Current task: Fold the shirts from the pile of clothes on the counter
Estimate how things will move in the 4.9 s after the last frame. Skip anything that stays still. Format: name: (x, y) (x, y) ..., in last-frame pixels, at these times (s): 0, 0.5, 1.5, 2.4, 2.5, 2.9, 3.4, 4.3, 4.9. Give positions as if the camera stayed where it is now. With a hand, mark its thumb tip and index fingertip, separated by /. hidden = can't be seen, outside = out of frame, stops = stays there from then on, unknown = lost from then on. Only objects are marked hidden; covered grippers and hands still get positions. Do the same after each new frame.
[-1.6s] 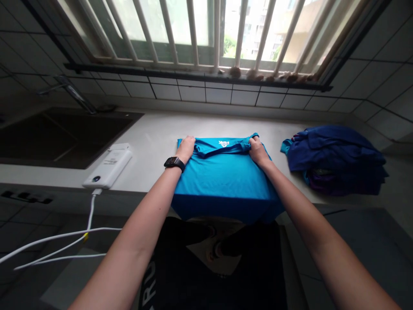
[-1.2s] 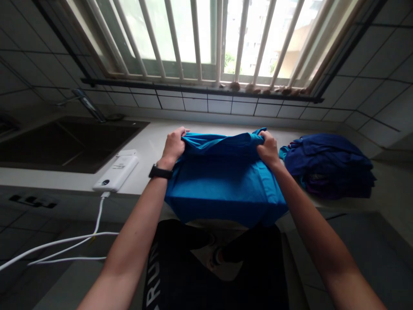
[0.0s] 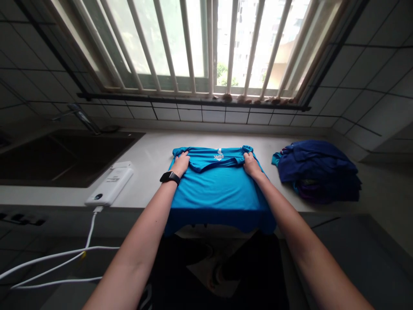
turquoise T-shirt with white print: (218, 185) (219, 191) (217, 180) (218, 179) (216, 179) (218, 181) (222, 183) (223, 181) (226, 182)
left hand: (188, 162)/(193, 163) (178, 202)/(187, 204) (176, 197)/(188, 196) (194, 192)/(192, 179) (196, 193)/(191, 181) (214, 205)/(211, 196) (197, 198)/(197, 185) (202, 200)/(197, 187) (193, 210)/(208, 200)
right hand: (247, 163)/(241, 160) (267, 207)/(258, 203) (268, 188)/(261, 185) (252, 182)/(251, 173) (252, 177)/(250, 169) (249, 159)/(241, 154) (240, 185)/(239, 175) (244, 180)/(240, 171) (239, 220)/(234, 201)

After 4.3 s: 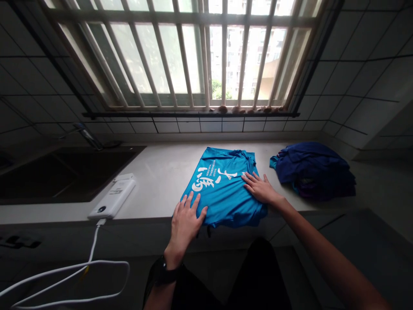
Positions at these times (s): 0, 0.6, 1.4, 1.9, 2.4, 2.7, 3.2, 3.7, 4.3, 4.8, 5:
turquoise T-shirt with white print: (225, 187) (227, 187) (227, 202) (230, 189) (227, 184) (222, 185) (219, 191) (216, 192) (217, 181) stops
left hand: (205, 207)/(200, 195) (196, 217)/(211, 206) (195, 233)/(205, 224) (210, 170)/(207, 156) (218, 193)/(213, 181) (227, 200)/(213, 187) (214, 216)/(210, 197) (192, 216)/(206, 207) (189, 167)/(197, 156) (213, 183)/(213, 176) (216, 185)/(212, 176)
right hand: (245, 184)/(240, 175) (244, 224)/(237, 205) (272, 228)/(252, 222) (260, 165)/(253, 152) (240, 180)/(239, 172) (238, 175)/(232, 170) (233, 223)/(227, 203) (230, 223)/(213, 214) (240, 171)/(232, 162) (223, 188)/(221, 179) (223, 185)/(221, 176)

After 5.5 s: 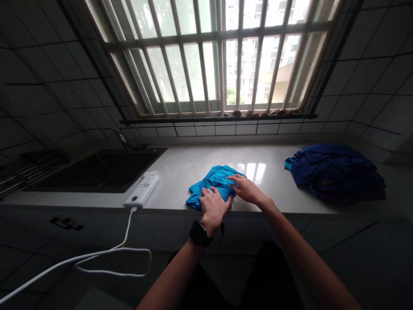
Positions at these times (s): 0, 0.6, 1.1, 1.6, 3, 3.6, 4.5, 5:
turquoise T-shirt with white print: (216, 185) (216, 190) (215, 189) (220, 185) (195, 165) stops
left hand: (229, 195)/(214, 187) (199, 190)/(198, 181) (195, 190)/(192, 193) (212, 186)/(213, 179) (208, 171)/(199, 169) (218, 192)/(218, 190) (205, 183)/(200, 174) (207, 177)/(200, 167)
right hand: (230, 184)/(225, 179) (229, 174)/(232, 165) (231, 170)/(231, 172) (232, 173)/(228, 169) (238, 194)/(236, 194) stops

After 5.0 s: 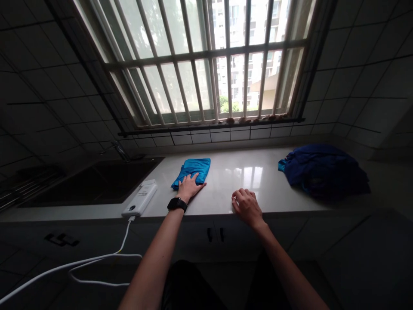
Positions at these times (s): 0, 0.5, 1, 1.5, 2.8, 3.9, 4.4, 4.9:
navy polo shirt with striped trim: (323, 165) (323, 165) (323, 165) (313, 165) (256, 176) (245, 169) (246, 184) (240, 192)
left hand: (205, 182)/(197, 173) (203, 185)/(200, 177) (219, 195)/(219, 193) (219, 195)/(219, 193) (219, 195)/(219, 193) (219, 195)/(218, 190) (220, 195)/(209, 183) (218, 195)/(209, 184)
right hand: (234, 198)/(232, 199) (233, 197)/(232, 198) (235, 197)/(233, 200) (310, 156)/(327, 145) (262, 138)/(257, 136) (264, 118)/(260, 113) (269, 132)/(267, 116) (255, 179)/(256, 180)

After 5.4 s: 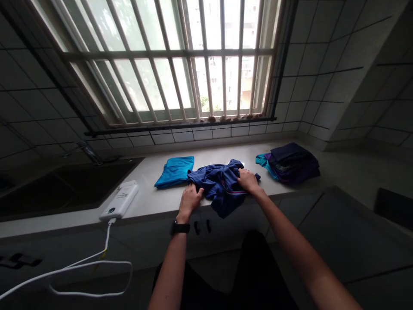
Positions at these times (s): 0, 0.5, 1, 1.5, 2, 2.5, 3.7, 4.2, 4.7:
navy polo shirt with striped trim: (223, 183) (221, 184) (224, 183) (224, 183) (226, 184) (231, 192) (243, 201) (220, 194) (210, 197)
left hand: (199, 187)/(198, 185) (201, 190)/(198, 191) (202, 190)/(198, 190) (202, 190)/(198, 190) (199, 191)/(201, 193) (223, 193)/(205, 164) (221, 195)/(210, 168) (198, 134)/(196, 146) (200, 175)/(195, 165)
right hand: (234, 175)/(236, 175) (236, 174)/(237, 174) (246, 183)/(251, 178) (246, 184)/(249, 180) (248, 161)/(246, 164) (225, 132)/(222, 133) unknown

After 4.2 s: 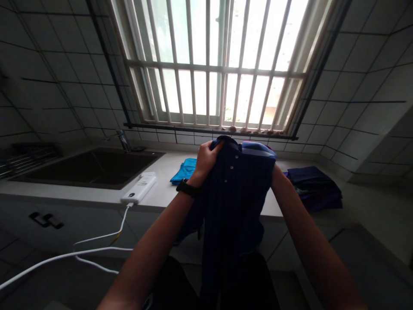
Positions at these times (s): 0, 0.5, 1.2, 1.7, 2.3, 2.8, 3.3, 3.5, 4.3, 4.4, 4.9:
navy polo shirt with striped trim: (234, 202) (220, 203) (223, 201) (229, 204) (225, 206) (230, 206) (228, 207) (227, 207) (229, 207) stops
left hand: (223, 142)/(218, 152) (214, 180)/(210, 170) (189, 179)/(193, 176) (219, 189)/(218, 183) (220, 188)/(219, 182) (220, 187)/(219, 182) (220, 188)/(219, 183) (218, 188)/(217, 181) (165, 179)/(165, 178) (165, 172)/(166, 170) (218, 185)/(219, 181)

